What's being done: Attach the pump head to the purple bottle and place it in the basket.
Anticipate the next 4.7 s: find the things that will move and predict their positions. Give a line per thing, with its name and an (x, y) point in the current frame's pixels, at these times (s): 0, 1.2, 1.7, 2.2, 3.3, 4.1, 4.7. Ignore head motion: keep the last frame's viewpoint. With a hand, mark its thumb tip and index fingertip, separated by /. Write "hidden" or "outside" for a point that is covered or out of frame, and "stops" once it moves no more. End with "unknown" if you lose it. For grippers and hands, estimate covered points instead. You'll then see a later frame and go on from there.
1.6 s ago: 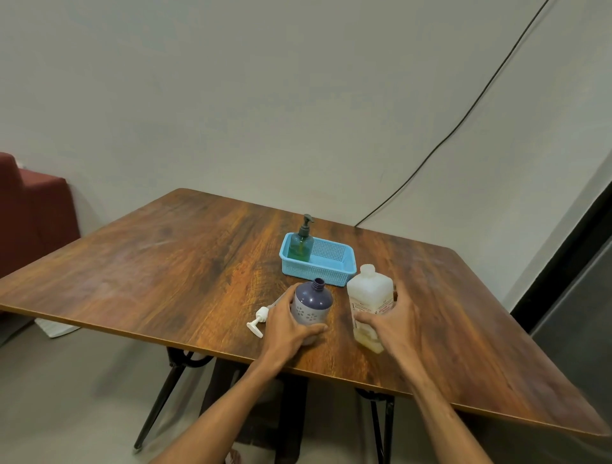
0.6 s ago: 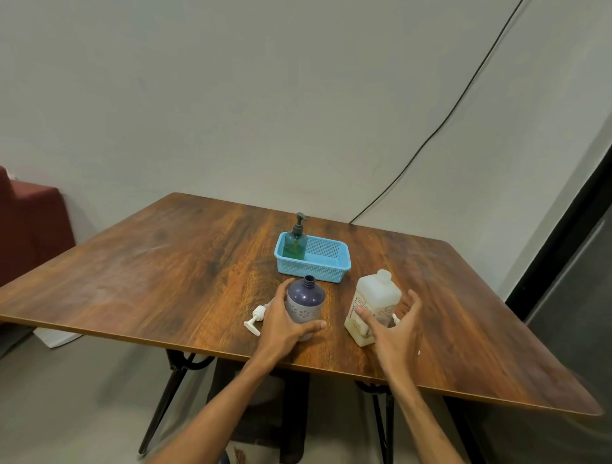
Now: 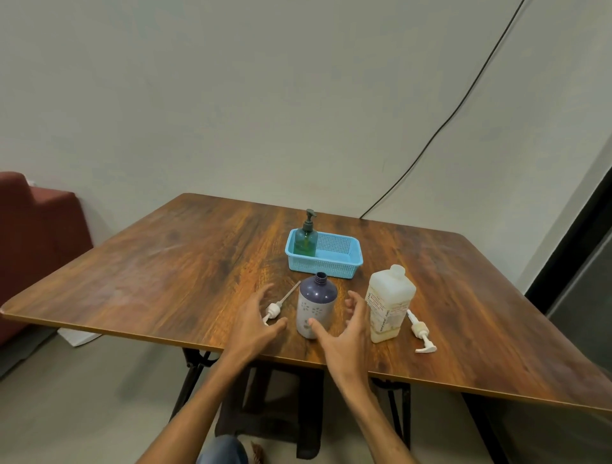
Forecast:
small white pump head: (274, 310) (286, 238) (308, 229) (322, 253) (322, 268) stops
left hand: (289, 322)/(274, 285) (297, 244)/(285, 228) (314, 239)/(312, 230) (327, 266)/(318, 255) (319, 285)/(326, 258) (329, 276)/(325, 263) (329, 274)/(320, 259)
right hand: (309, 320)/(347, 290) (297, 322)/(330, 293) stops

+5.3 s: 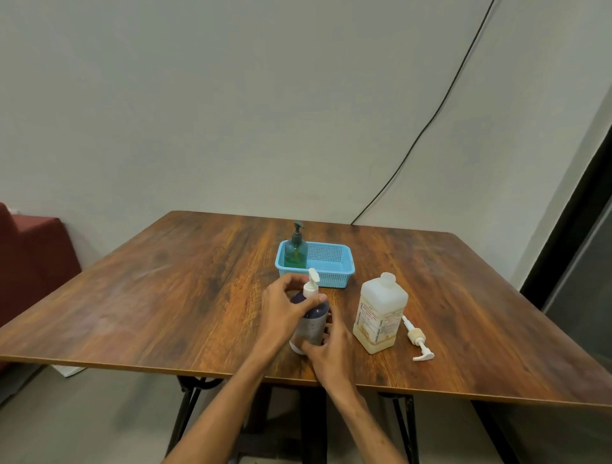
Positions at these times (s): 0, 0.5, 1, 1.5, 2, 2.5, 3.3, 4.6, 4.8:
purple bottle with grey label: (311, 322) (311, 323) (312, 322) (313, 323) (313, 322) (313, 322) (316, 290) (334, 259) (333, 259)
small white pump head: (312, 284) (311, 283) (312, 283) (312, 284) (313, 285) (314, 284) (323, 255) (339, 236) (339, 235)
left hand: (323, 294)/(310, 279) (315, 289)/(308, 277) (319, 290)/(311, 278) (319, 292)/(311, 278) (316, 290)/(316, 278) (316, 290)/(313, 276) (286, 269)/(287, 252) (282, 248)/(288, 240) (281, 249)/(286, 242)
right hand: (289, 339)/(320, 300) (290, 340)/(319, 303) (291, 340)/(320, 303) (290, 338)/(319, 302) (290, 339)/(317, 302) (289, 338)/(315, 302) (294, 294)/(325, 267) (317, 260)/(340, 247) (317, 260)/(341, 246)

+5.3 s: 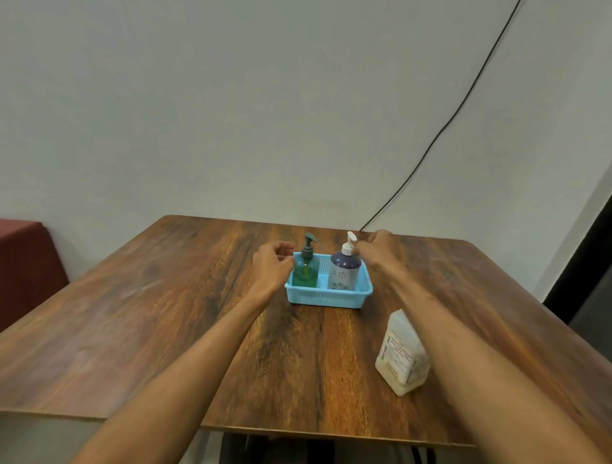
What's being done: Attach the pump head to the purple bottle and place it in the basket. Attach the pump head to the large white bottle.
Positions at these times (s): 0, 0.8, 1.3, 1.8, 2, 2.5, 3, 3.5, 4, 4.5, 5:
white pump head with beige collar: (447, 369) (447, 369) (447, 369) (447, 369) (447, 369) (447, 369) (447, 369) (441, 372) (505, 288) (499, 225) (431, 260)
blue plastic basket: (328, 284) (325, 279) (320, 243) (318, 244) stops
left hand: (292, 257)/(292, 247) (281, 274)/(285, 274) (285, 235)/(289, 238) (286, 237)/(287, 235) (285, 231)/(278, 222) (333, 260)/(330, 244) (415, 361)/(385, 299) (428, 366)/(403, 313) (428, 363)/(402, 312) stops
right hand: (358, 250)/(367, 247) (364, 274)/(361, 272) (351, 240)/(353, 237) (347, 242)/(349, 242) (355, 239)/(359, 237) (406, 251)/(402, 239) (475, 360)/(457, 333) (450, 384)/(431, 378) (524, 289)/(518, 287) (526, 212)/(516, 225) (433, 254)/(436, 263)

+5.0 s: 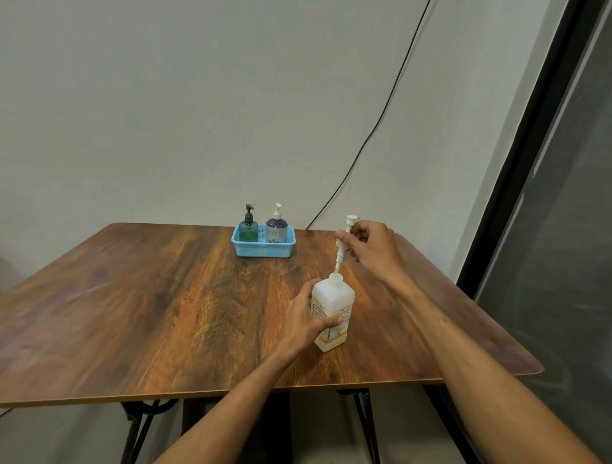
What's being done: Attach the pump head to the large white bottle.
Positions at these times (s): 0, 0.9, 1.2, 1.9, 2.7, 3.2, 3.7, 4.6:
white pump head with beige collar: (344, 239) (339, 268) (339, 269) (338, 274) stops
right hand: (338, 231)/(342, 239) (324, 275)/(335, 273) (326, 277)/(334, 273) (328, 283)/(340, 262) (330, 283)/(338, 264) (320, 284)/(336, 263) stops

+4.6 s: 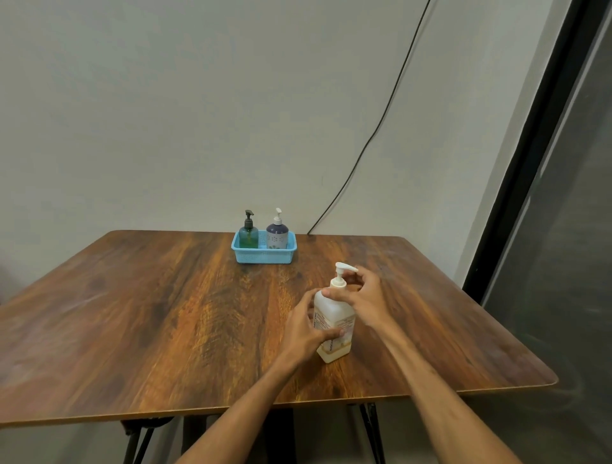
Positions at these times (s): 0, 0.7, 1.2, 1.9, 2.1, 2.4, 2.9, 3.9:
large white bottle: (334, 324) (334, 323) (334, 323) (333, 324) (334, 323) (335, 309) (361, 222) (398, 229)
white pump head with beige collar: (338, 280) (339, 280) (339, 279) (337, 281) (338, 281) (339, 272) (364, 198) (400, 215)
left hand: (345, 330)/(327, 293) (343, 329)/(328, 291) (341, 330)/(326, 293) (339, 334)/(320, 285) (340, 345)/(315, 292) (332, 324)/(326, 286) (358, 232)/(353, 209) (398, 236)/(392, 221)
right hand: (324, 291)/(337, 272) (330, 295)/(335, 277) (334, 288)/(337, 273) (338, 292)/(351, 269) (343, 333)/(356, 294) (334, 330)/(342, 289) (359, 235)/(365, 210) (398, 238)/(399, 220)

